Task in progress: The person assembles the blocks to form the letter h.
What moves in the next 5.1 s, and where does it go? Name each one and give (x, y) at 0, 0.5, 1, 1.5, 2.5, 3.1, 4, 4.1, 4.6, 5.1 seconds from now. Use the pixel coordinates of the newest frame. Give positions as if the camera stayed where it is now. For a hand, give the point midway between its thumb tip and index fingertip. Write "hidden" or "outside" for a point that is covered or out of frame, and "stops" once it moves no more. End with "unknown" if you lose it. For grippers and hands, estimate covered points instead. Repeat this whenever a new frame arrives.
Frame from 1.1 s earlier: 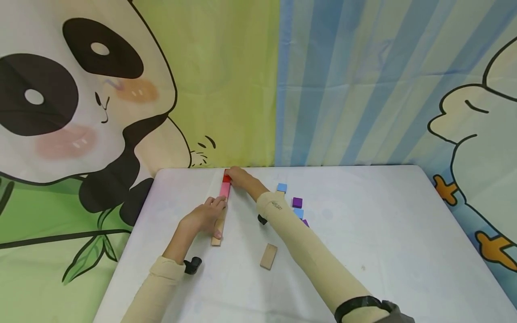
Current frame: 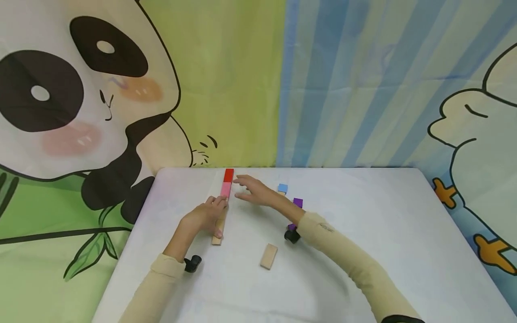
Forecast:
plain wooden block: (268, 257) (268, 257) (268, 257) (267, 256) (266, 256) (265, 248) (258, 235) stops
right hand: (233, 190) (283, 237) (280, 241) (263, 256) (262, 262) (261, 254) (256, 239) stops

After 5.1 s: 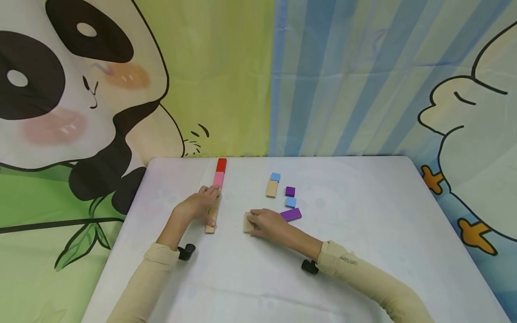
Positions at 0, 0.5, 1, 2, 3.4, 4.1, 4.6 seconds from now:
plain wooden block: (271, 188) (271, 188) (271, 188) (271, 188) (270, 190) (254, 200) (249, 203)
right hand: (248, 230) (246, 229) (245, 229) (256, 206) (268, 197) (253, 205) (247, 209)

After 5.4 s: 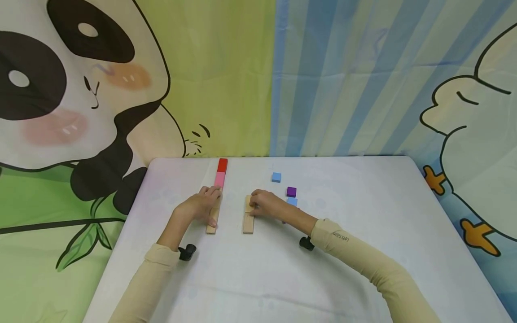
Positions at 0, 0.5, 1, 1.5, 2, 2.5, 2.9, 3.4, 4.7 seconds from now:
long purple block: (291, 217) (291, 217) (291, 217) (291, 217) (291, 216) (290, 216) (287, 219) (270, 195) (229, 182)
right hand: (248, 212) (251, 215) (264, 213) (286, 220) (284, 224) (285, 222) (282, 223) (265, 199) (224, 183)

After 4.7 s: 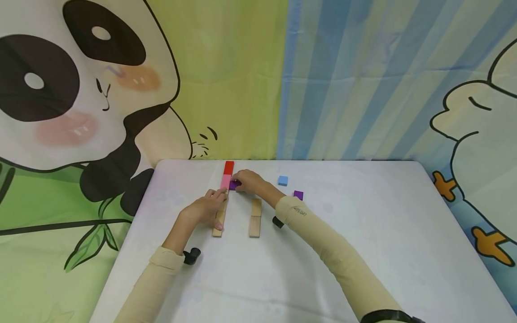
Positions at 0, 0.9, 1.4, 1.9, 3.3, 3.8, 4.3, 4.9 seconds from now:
light blue square block: (299, 206) (299, 206) (299, 206) (299, 206) (296, 210) (297, 211) (291, 206) (264, 187)
right hand: (231, 186) (265, 193) (306, 204) (299, 209) (296, 214) (296, 214) (290, 207) (262, 190)

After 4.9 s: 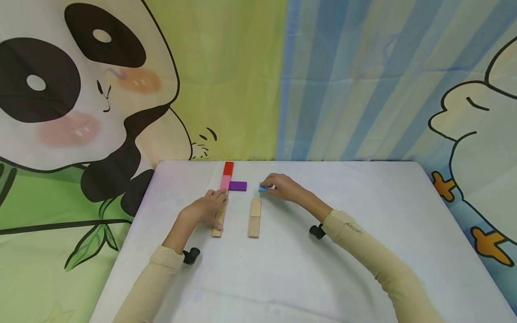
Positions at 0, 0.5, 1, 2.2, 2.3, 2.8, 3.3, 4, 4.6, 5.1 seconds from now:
light blue square block: (263, 188) (251, 187) stops
right hand: (261, 191) (248, 188) (247, 188) (247, 184) (251, 185) (284, 209) (303, 206) (296, 197) (294, 201) (292, 202)

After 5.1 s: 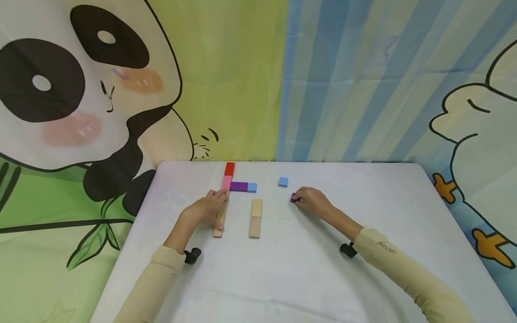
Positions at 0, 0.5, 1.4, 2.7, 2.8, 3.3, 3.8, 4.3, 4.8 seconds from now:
small purple square block: (295, 197) (272, 190) (261, 186) stops
light blue square block: (284, 181) hidden hidden (282, 183) (282, 183) (282, 182) (259, 193) stops
right hand: (293, 203) (270, 192) (255, 189) (280, 185) (280, 185) (281, 185) (259, 194) (256, 198) (256, 198)

